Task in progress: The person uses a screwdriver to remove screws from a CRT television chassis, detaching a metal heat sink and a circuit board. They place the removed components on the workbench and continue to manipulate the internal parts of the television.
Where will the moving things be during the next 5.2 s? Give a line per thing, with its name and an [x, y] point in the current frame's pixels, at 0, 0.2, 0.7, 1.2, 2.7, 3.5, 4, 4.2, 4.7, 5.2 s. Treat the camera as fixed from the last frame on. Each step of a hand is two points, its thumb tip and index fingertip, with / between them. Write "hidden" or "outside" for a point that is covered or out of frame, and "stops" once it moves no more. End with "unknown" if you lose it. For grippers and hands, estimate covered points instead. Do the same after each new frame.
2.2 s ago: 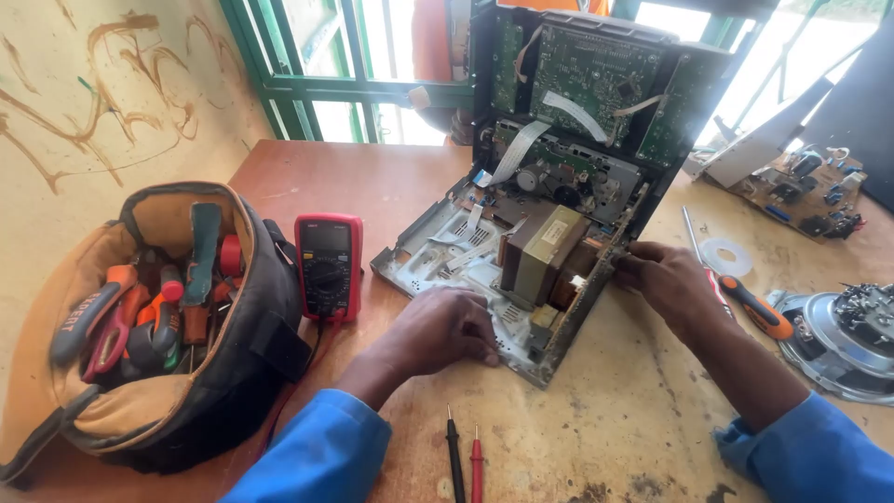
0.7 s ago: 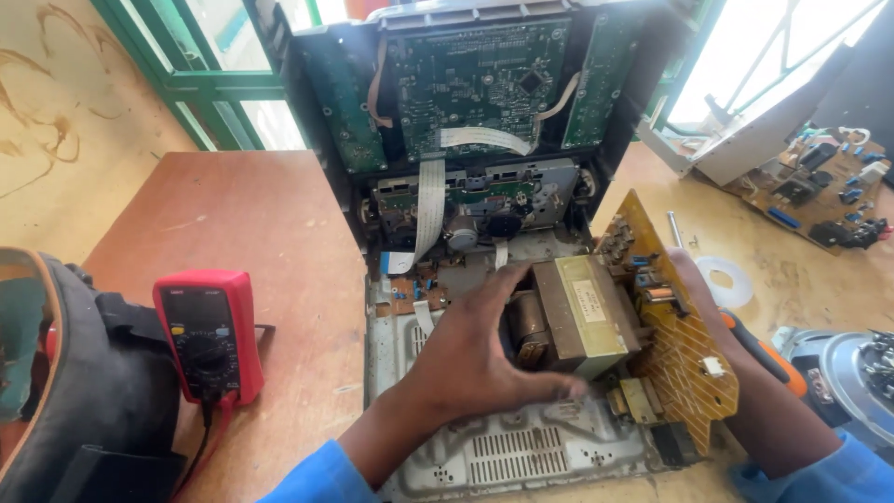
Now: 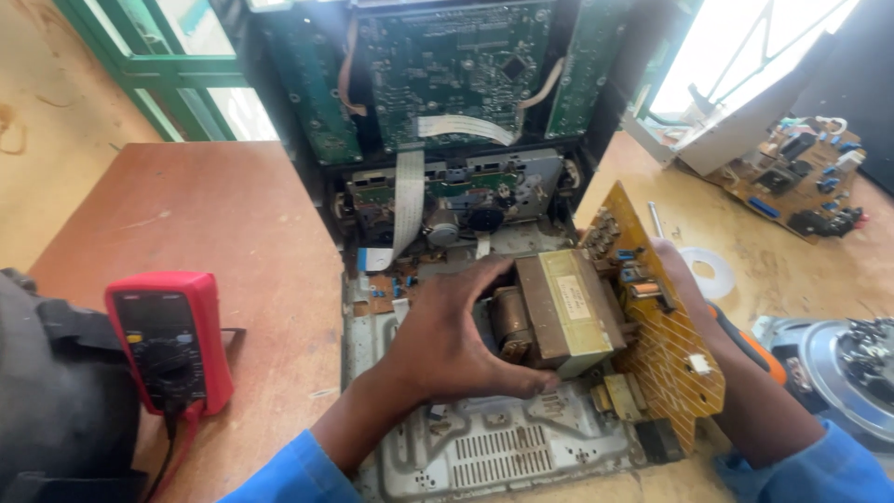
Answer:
open electronics chassis with metal base and upright panel: [461, 238] [461, 238] [461, 238] [461, 238] [461, 238] [432, 251] [445, 253] [455, 253] [472, 256] [479, 263]
transformer with yellow circuit board: [587, 314] [584, 316] [585, 340] [642, 331] stops
stars-and-stripes screwdriver: [657, 224] [657, 224] [657, 224] [685, 293] [390, 426] outside outside outside outside outside
left hand: [549, 387]/[517, 253] [556, 392]/[527, 259] [554, 410]/[505, 275] [501, 478]/[469, 420] [290, 354]/[266, 320] [592, 485]/[598, 480] [647, 455]/[661, 428] [670, 452]/[686, 419] outside/[708, 463] [739, 485]/[730, 423]
right hand: [629, 241]/[593, 261] [608, 257]/[609, 274] [668, 277]/[669, 285] [677, 319]/[692, 319] outside/[395, 404] outside outside outside outside outside

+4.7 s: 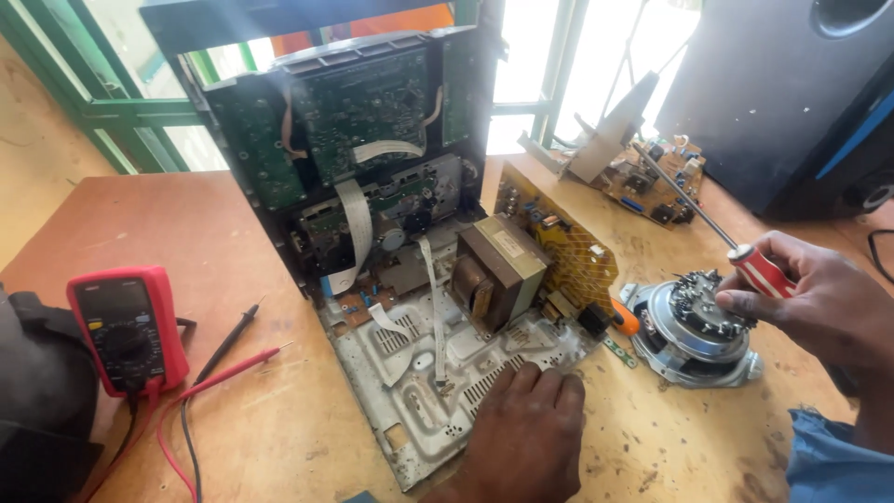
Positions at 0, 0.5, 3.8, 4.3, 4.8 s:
stars-and-stripes screwdriver: [740, 256] [759, 216] hidden hidden [613, 256]
left hand: [567, 430]/[573, 377] [543, 344]/[543, 311] [465, 301]/[463, 268] [433, 293]/[450, 265] [434, 303]/[456, 280]
right hand: [721, 298]/[733, 279] [688, 253]/[711, 228] unknown

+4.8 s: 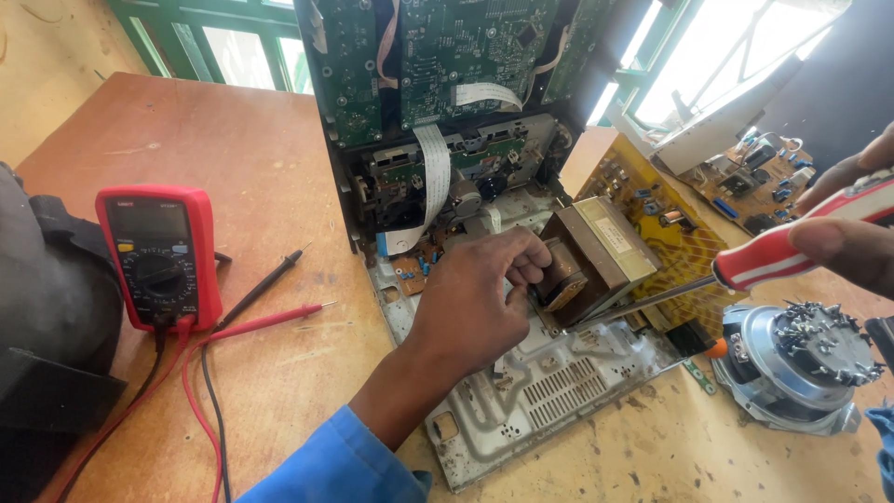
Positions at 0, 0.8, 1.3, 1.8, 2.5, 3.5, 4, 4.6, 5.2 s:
stars-and-stripes screwdriver: [724, 274] [700, 274] [689, 277] [687, 279] [684, 283] [684, 280] [669, 273] [646, 243] [668, 241]
left hand: [514, 295]/[546, 274] [523, 297]/[550, 277] [517, 297]/[544, 278] [515, 296]/[545, 276] [508, 325]/[537, 318] [544, 316]/[531, 306] [532, 320]/[527, 311] [625, 294]/[610, 243] [628, 271]/[641, 250]
right hand: [802, 237]/[845, 162] [763, 240]/[808, 172] [755, 253]/[799, 173] [751, 264]/[795, 184] [758, 271]/[789, 187] [765, 267]/[793, 179] [711, 250]/[750, 203] [632, 136]/[773, 175] [693, 138]/[732, 78]

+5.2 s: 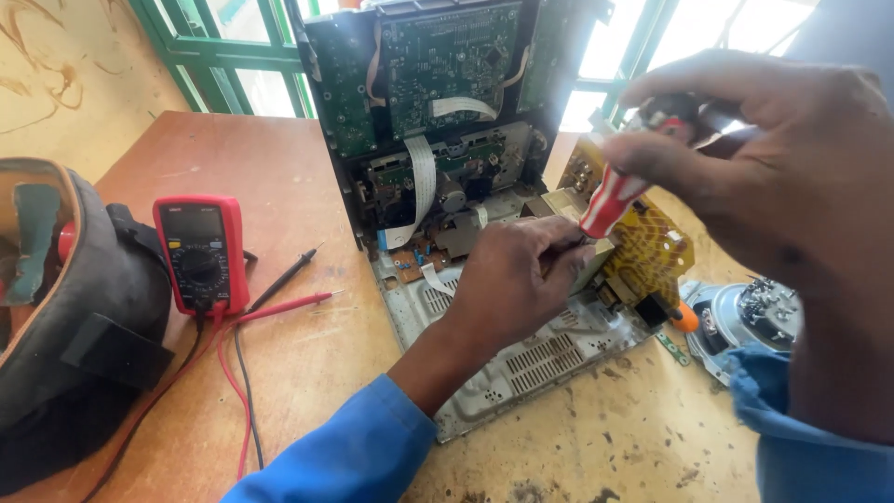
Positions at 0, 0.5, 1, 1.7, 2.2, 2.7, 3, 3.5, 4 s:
left hand: [583, 254]/[597, 238] [594, 258]/[602, 248] [595, 247]/[595, 248] [613, 257]/[624, 201] [626, 254]/[600, 169] [623, 271]/[602, 167] [600, 240]/[602, 185] [610, 253]/[617, 186] [612, 242]/[613, 170]
right hand: [601, 142]/[635, 95] [627, 141]/[608, 129] [628, 148]/[603, 126] [590, 134]/[618, 122] [587, 153]/[637, 147] [586, 123]/[646, 170] [617, 148]/[612, 128] [630, 157]/[619, 125] [619, 162]/[599, 126]

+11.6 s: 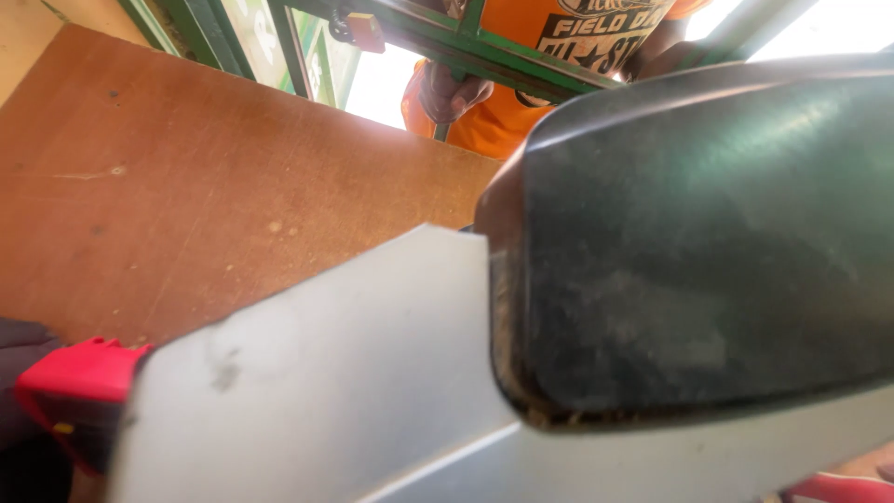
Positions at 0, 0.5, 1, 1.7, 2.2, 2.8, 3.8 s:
stars-and-stripes screwdriver: hidden [726, 456] [682, 465] [694, 477] outside outside outside

